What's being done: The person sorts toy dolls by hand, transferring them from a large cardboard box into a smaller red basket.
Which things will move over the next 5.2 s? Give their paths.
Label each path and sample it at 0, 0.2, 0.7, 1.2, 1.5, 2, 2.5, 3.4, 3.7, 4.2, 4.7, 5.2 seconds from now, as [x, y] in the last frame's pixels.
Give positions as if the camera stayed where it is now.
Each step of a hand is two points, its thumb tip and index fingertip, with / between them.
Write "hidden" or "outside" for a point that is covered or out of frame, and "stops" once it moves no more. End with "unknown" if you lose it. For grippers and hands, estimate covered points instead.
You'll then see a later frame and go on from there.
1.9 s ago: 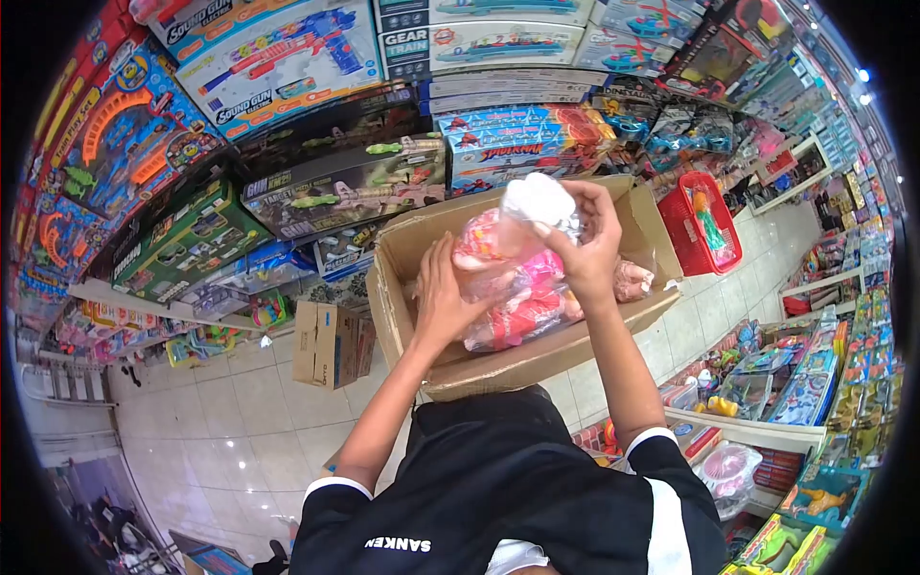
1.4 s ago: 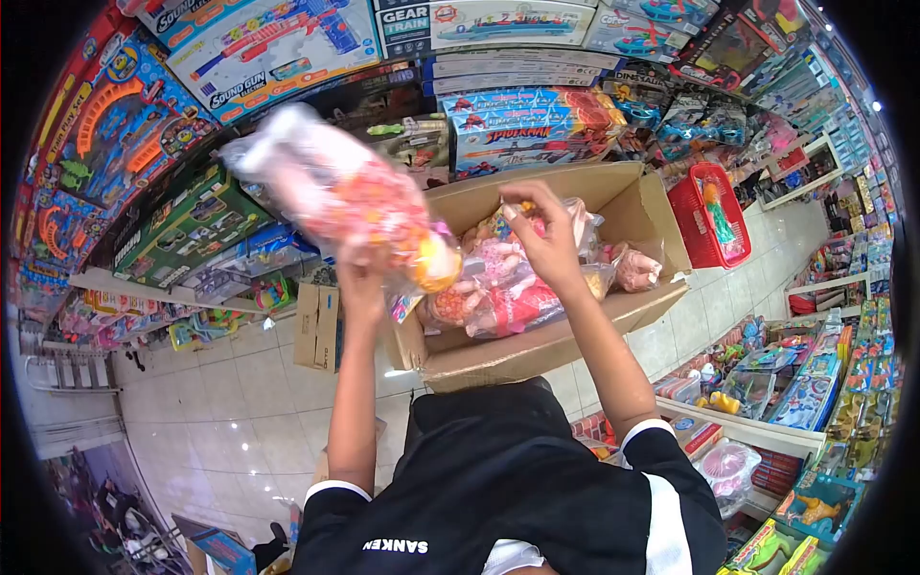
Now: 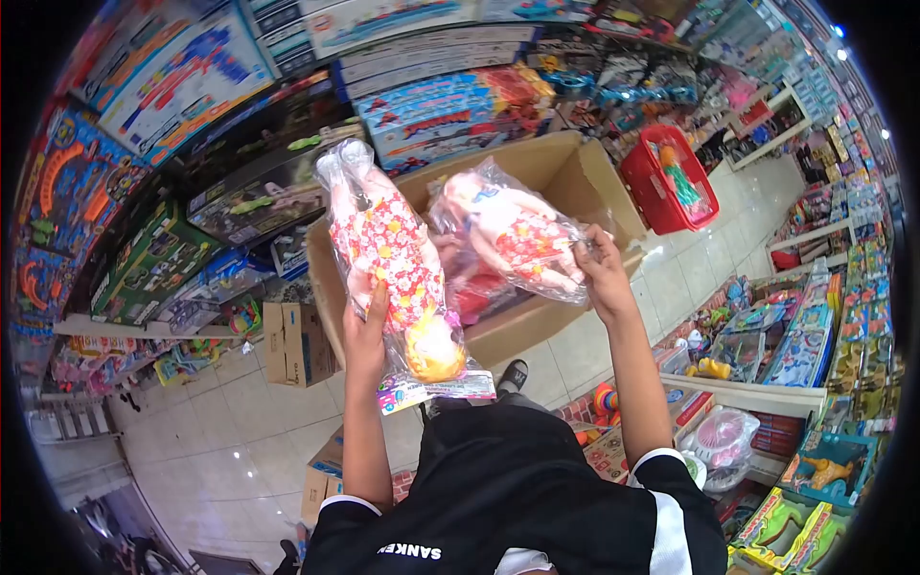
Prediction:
large bagged doll in red floral dress: [391, 259] [485, 267] [638, 282] [690, 285] [704, 254] [691, 179] [671, 158] [671, 162] stops
small bagged baby doll in red floral skirt: [515, 234] [597, 247] [668, 298] [707, 308] [724, 286] [734, 253] [721, 207] [678, 169] [683, 170] [689, 182] stops
left hand: [379, 288]/[380, 270] [491, 294]/[480, 273] [658, 315]/[642, 292] [698, 316]/[691, 288] [709, 269]/[701, 253] [700, 194]/[691, 183] [685, 167]/[672, 166] [682, 178]/[671, 152] [673, 193]/[666, 172] [627, 286]/[619, 283] [607, 305]/[594, 306] [572, 353]/[560, 350]
right hand: [578, 244]/[578, 239] [656, 284]/[655, 272] [694, 349]/[707, 314] [699, 338]/[723, 316] [723, 303]/[730, 289] [738, 263]/[736, 253] [728, 217]/[725, 210] [683, 188]/[694, 169] [691, 194]/[700, 182] [667, 310]/[666, 314] [637, 387]/[633, 392] [606, 424]/[600, 428]

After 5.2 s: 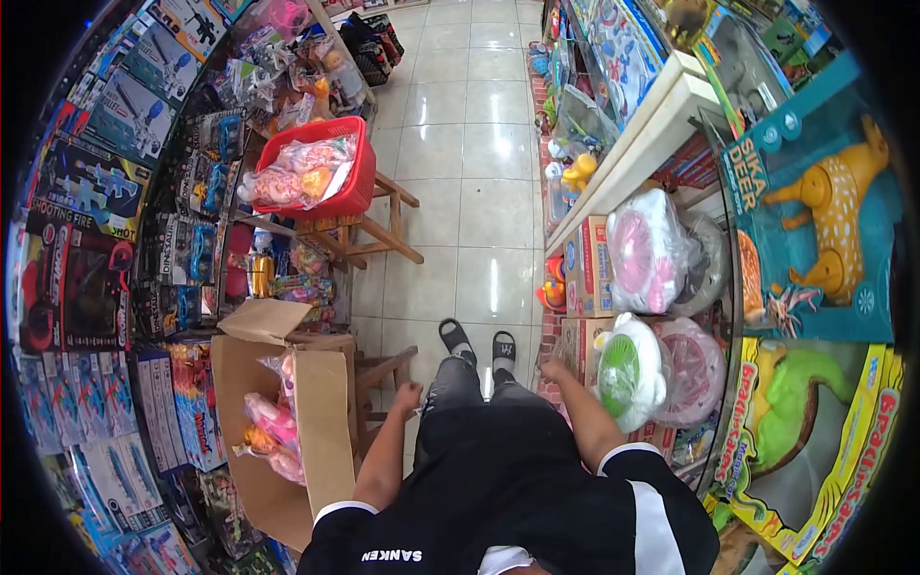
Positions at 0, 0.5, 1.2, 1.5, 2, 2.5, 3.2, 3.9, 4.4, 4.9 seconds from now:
bagged baby doll in pale pink dress: hidden hidden [290, 465] [290, 465] [290, 465] [290, 466] [268, 525] [275, 534] [276, 535] [270, 529]
bagged blonde doll in red dress: [313, 457] [313, 457] [313, 457] [313, 457] [313, 457] [313, 457] [313, 457] [318, 467] [316, 476] [237, 477]
left hand: [423, 384]/[419, 388] [411, 431]/[414, 432] [389, 514]/[395, 514] [330, 522]/[335, 514] [248, 542]/[241, 545] [292, 496]/[287, 486] [245, 538]/[258, 518] [273, 558]/[262, 540] [274, 559]/[262, 541] [268, 554]/[254, 535]
right hand: [537, 365]/[539, 371] [538, 398]/[543, 400] [466, 443]/[472, 440] [414, 411]/[415, 407] [260, 462]/[253, 452] [281, 465]/[278, 442] [278, 552]/[266, 545] [322, 484]/[299, 466] [301, 478]/[297, 475] [237, 497]/[227, 489]

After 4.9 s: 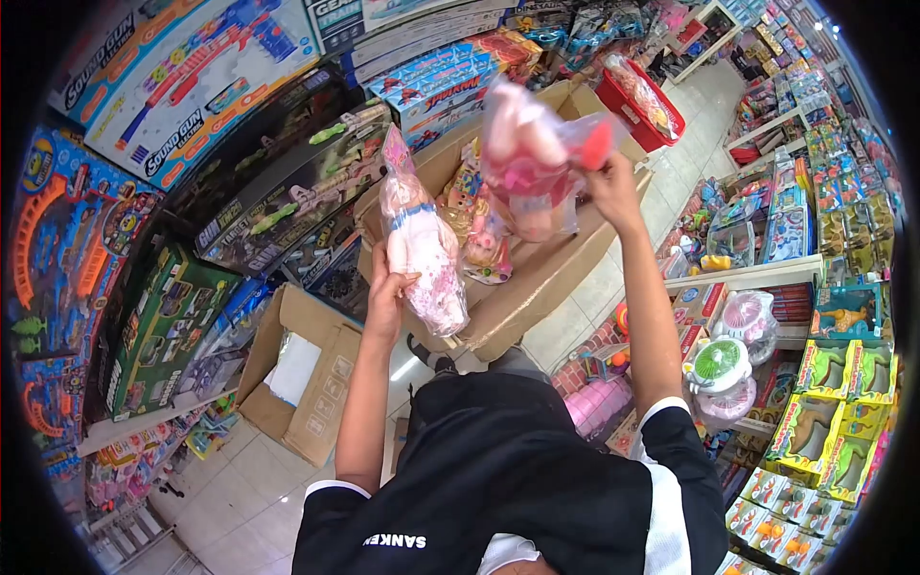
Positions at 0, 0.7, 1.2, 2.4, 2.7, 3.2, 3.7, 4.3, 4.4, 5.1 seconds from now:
bagged baby doll in pale pink dress: [423, 252] [546, 234] [629, 248] [678, 146] [668, 119] [659, 104] [657, 106] [666, 95] stops
bagged blonde doll in red dress: [535, 161] [699, 238] [710, 277] [724, 166] [713, 128] [672, 88] [668, 80] [652, 82] [651, 83] [668, 84]
left hand: [410, 277]/[399, 235] [545, 257]/[534, 218] [634, 260]/[624, 231] [684, 143]/[674, 131] [675, 117]/[663, 106] [670, 100]/[654, 94] [669, 104]/[652, 99] [678, 94]/[659, 88] [678, 94]/[659, 87] [676, 103]/[655, 80]
right hand: [572, 173]/[569, 155] [755, 240]/[746, 234] [746, 259]/[740, 255] [743, 157]/[739, 158] [729, 117]/[724, 118] [679, 65]/[674, 67] [676, 101]/[675, 82] [671, 99]/[665, 92] [669, 100]/[663, 92] [677, 98]/[671, 85]

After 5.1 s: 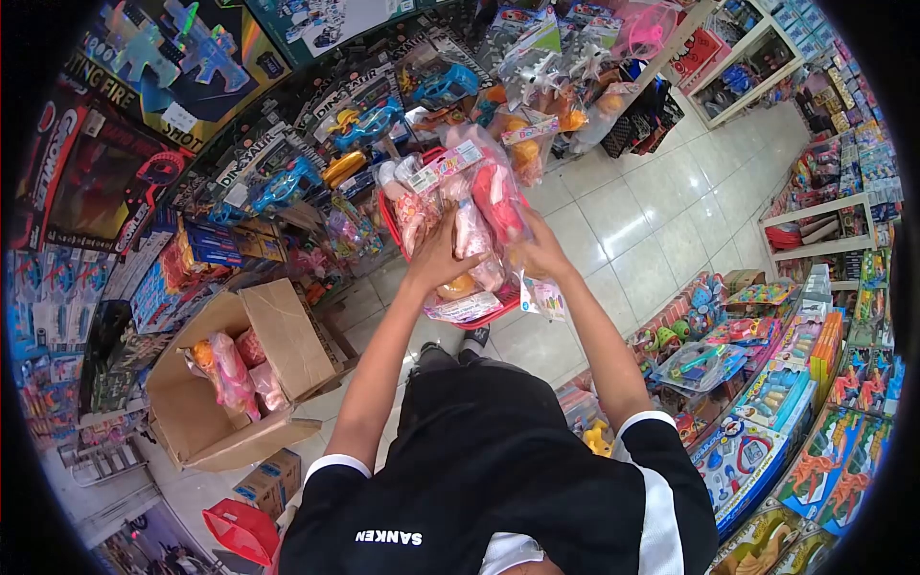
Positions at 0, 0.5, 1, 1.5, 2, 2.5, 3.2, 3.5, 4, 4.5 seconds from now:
bagged blonde doll in bright pink dress: [231, 374] [231, 374] [231, 374] [231, 374] [231, 374] [231, 374] [231, 374] [231, 374] [213, 382] [179, 415]
left hand: [485, 256]/[454, 204] [483, 260]/[449, 210] [396, 335]/[388, 326] [391, 465]/[394, 469] [391, 489]/[395, 488] [339, 493]/[346, 492] [141, 435]/[137, 431] [171, 390]/[171, 379] [183, 397]/[188, 383] [158, 406]/[178, 403]
right hand: [511, 235]/[515, 202] [498, 240]/[514, 204] [588, 281]/[584, 284] [479, 394]/[489, 389] [415, 406]/[422, 400] [354, 406]/[363, 407] [403, 359]/[400, 358] [231, 357]/[235, 346] [205, 375]/[215, 363] [165, 447]/[151, 438]

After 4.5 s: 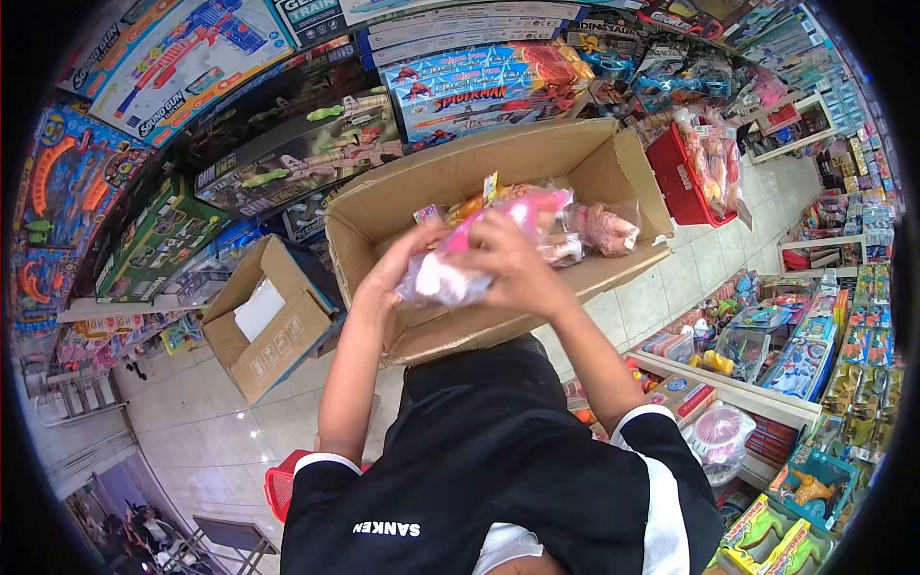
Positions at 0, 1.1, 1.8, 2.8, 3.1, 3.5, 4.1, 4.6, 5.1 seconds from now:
bagged blonde doll in bright pink dress: [482, 241] [369, 248] [342, 270] [662, 265] [703, 285] [706, 258] [719, 178] [711, 169] [707, 170]
bagged orange-haired doll in gold dress: [482, 201] [482, 201] [442, 241] [738, 299] [745, 345] [746, 330] [762, 261] [777, 188] [741, 157]
left hand: [428, 220]/[454, 231] [341, 264]/[335, 235] [309, 292]/[308, 274] [661, 274]/[647, 243] [707, 292]/[699, 265] [710, 257]/[700, 238] [721, 169]/[705, 161] [708, 160]/[687, 152] [702, 161]/[687, 156]
right hand: [472, 286]/[450, 262] [398, 251]/[398, 209] [462, 244]/[447, 220] [739, 340]/[741, 311] [743, 376]/[748, 346] [746, 356]/[744, 337] [767, 277]/[766, 268] [784, 206]/[785, 195] [749, 170]/[744, 159]

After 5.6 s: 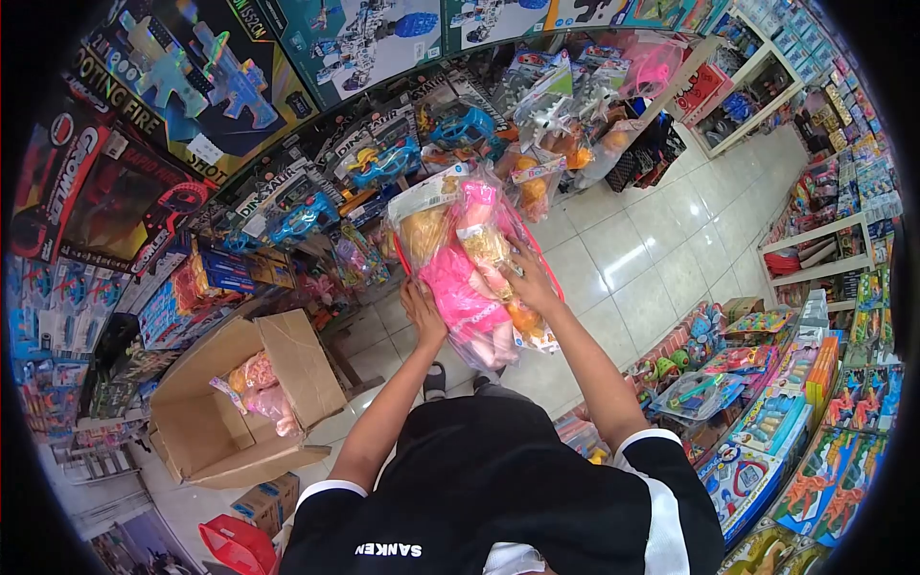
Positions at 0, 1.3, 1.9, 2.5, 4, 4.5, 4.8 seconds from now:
bagged orange-haired doll in gold dress: [489, 252] [508, 264] stops
left hand: [424, 285]/[415, 277] [398, 410]/[393, 411] [396, 453]/[392, 445] [341, 463]/[341, 457] [253, 478]/[251, 477] [236, 453]/[240, 451] [224, 438]/[230, 438]
right hand: [497, 270]/[503, 249] [491, 479]/[493, 482] [468, 516]/[465, 515] [441, 524]/[439, 522] [329, 546]/[330, 548] [318, 529]/[322, 528] [294, 510]/[300, 509]

